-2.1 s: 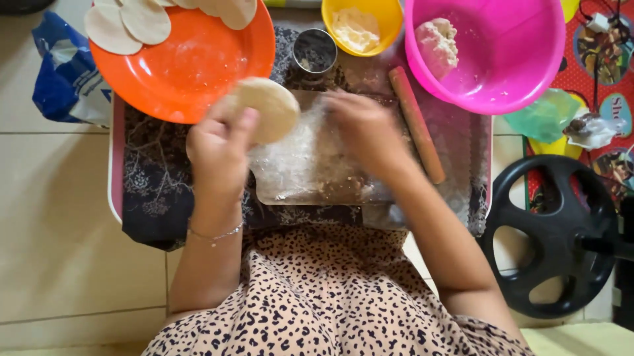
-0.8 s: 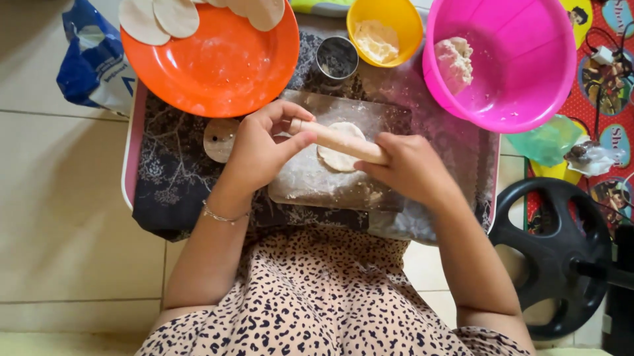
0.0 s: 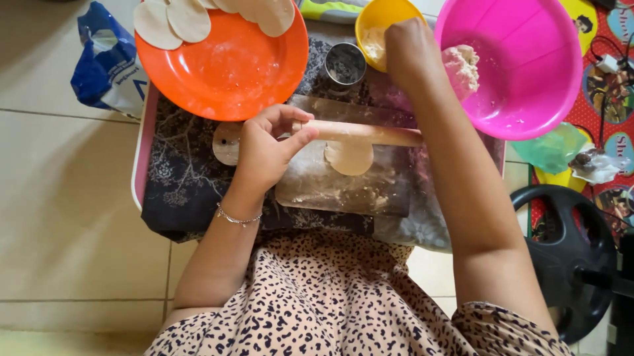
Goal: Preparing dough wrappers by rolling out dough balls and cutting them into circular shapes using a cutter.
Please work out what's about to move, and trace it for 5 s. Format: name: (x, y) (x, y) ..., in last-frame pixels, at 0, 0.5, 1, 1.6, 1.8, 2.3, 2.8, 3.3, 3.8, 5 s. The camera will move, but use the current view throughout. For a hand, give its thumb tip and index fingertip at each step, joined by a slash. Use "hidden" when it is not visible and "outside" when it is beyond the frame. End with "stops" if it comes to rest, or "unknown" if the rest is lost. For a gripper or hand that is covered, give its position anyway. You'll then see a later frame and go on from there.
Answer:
wooden rolling pin: (361, 133) (357, 132) (361, 152) (355, 148) (355, 152) (354, 148) (352, 149) (352, 150) (351, 153) (349, 165)
left hand: (314, 133)/(308, 121) (319, 135)/(313, 118) (334, 158)/(330, 143) (320, 154)/(323, 137) (319, 158)/(320, 144) (334, 135)/(320, 91) (330, 145)/(321, 101) (330, 146)/(321, 104) (329, 154)/(320, 112) (326, 182)/(321, 137)
right hand: (401, 49)/(397, 46) (374, 124)/(362, 119) (345, 172)/(361, 160) (373, 123)/(387, 132) (375, 129)/(387, 140) (381, 121)/(395, 89) (380, 125)/(392, 93) (382, 125)/(395, 94) (379, 130)/(393, 99) (380, 152)/(390, 120)

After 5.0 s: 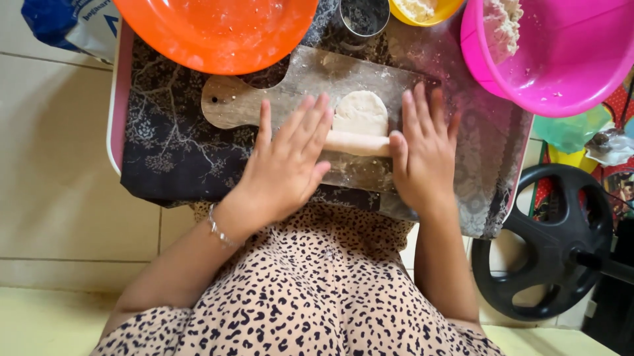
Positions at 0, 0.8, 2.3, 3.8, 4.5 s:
wooden rolling pin: (357, 143) (357, 143) (366, 162) (361, 121) (362, 140)
left hand: (330, 161)/(328, 109) (331, 158)/(328, 104) (313, 166)/(322, 140) (354, 60)/outside (346, 111)/(322, 50)
right hand: (394, 131)/(407, 93) (394, 126)/(405, 93) (399, 180)/(413, 155) (406, 80)/(428, 52) (399, 125)/(423, 90)

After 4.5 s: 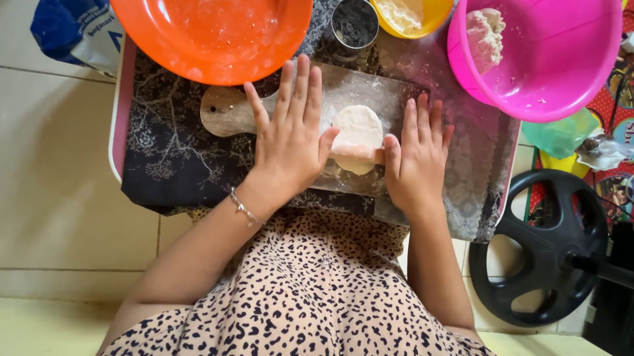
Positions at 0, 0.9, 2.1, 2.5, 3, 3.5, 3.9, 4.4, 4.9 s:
wooden rolling pin: (354, 151) (353, 130) (357, 120) (355, 147) (356, 124) (354, 139) (356, 121) (352, 140) (354, 147)
left hand: (338, 124)/(314, 68) (347, 82)/(314, 24) (341, 56)/(315, 5) (339, 118)/(324, 64) (337, 75)/(320, 20) (332, 103)/(316, 48) (337, 62)/(309, 8) (332, 101)/(304, 46) (333, 124)/(310, 70)
right hand: (388, 137)/(410, 103) (394, 99)/(414, 68) (396, 76)/(409, 49) (384, 132)/(401, 97) (391, 88)/(404, 56) (389, 112)/(406, 80) (392, 83)/(415, 54) (385, 115)/(405, 85) (383, 137)/(405, 103)

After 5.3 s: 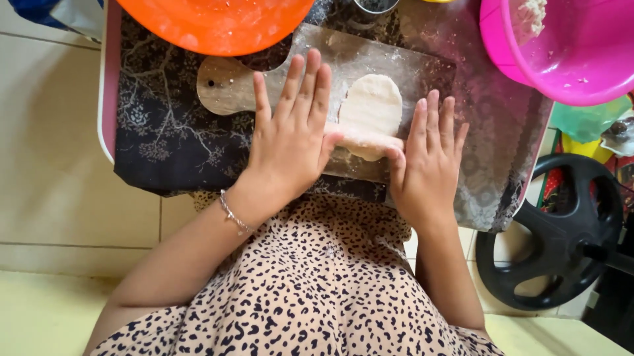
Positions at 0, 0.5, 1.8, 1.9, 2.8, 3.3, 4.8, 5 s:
wooden rolling pin: (363, 139) (360, 149) (370, 100) (370, 102) (376, 65) (367, 48) (364, 93) (415, 62)
flattened dough piece: (371, 117) (369, 120) (368, 119) (368, 121) (366, 123) (370, 127) (364, 96) (364, 96)
left hand: (341, 129)/(323, 67) (338, 148)/(323, 87) (338, 101)/(330, 84) (344, 97)/(335, 74) (313, 86)/(305, 58) (300, 80)/(289, 54) (332, 96)/(329, 76) (341, 133)/(312, 40)
right hand: (390, 144)/(422, 103) (386, 159)/(416, 118) (413, 96)/(428, 78) (409, 93)/(415, 77) (390, 114)/(400, 99) (376, 110)/(381, 101) (390, 119)/(397, 84) (443, 105)/(463, 76)

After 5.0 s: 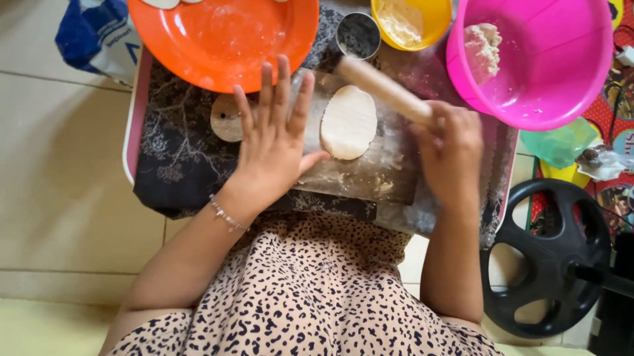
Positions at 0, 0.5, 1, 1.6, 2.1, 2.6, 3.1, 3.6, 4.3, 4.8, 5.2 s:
wooden rolling pin: (390, 93) (356, 111) (348, 112) (348, 111) (348, 116) (350, 114) (349, 113) (349, 112) (347, 122) stops
flattened dough piece: (349, 123) (349, 123) (348, 119) (347, 117) (347, 119) (348, 119) (348, 113) stops
left hand: (331, 155)/(301, 77) (336, 117)/(301, 58) (319, 77)/(290, 20) (314, 81)/(317, 20) (317, 121)/(309, 108) (329, 103)/(314, 89) (333, 82)/(310, 28) (335, 79)/(309, 29) (330, 105)/(310, 50) (332, 108)/(313, 50) (330, 96)/(311, 41)
right hand: (418, 128)/(430, 103) (387, 133)/(393, 106) (373, 116)/(379, 101) (377, 91)/(385, 64) (374, 132)/(381, 108) (378, 114)/(383, 102) (378, 91)/(391, 63) (379, 87)/(391, 60) (378, 107)/(393, 74) (378, 109)/(395, 77) (382, 103)/(398, 71)

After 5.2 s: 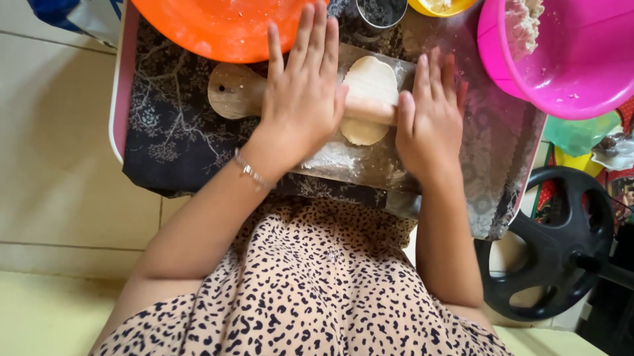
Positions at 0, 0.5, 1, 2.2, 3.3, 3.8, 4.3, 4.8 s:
wooden rolling pin: (367, 109) (366, 113) (366, 113) (364, 121) (360, 126) (363, 126) (357, 148) (360, 140)
left hand: (347, 82)/(330, 17) (349, 88)/(331, 25) (348, 86)/(333, 24) (348, 111)/(337, 54) (345, 121)/(338, 68) (344, 127)/(337, 69) (333, 166)/(329, 110) (336, 150)/(327, 93)
right hand: (405, 94)/(424, 58) (402, 98)/(420, 67) (403, 95)/(422, 62) (396, 122)/(417, 86) (393, 129)/(412, 94) (393, 133)/(415, 94) (381, 172)/(407, 131) (387, 159)/(414, 116)

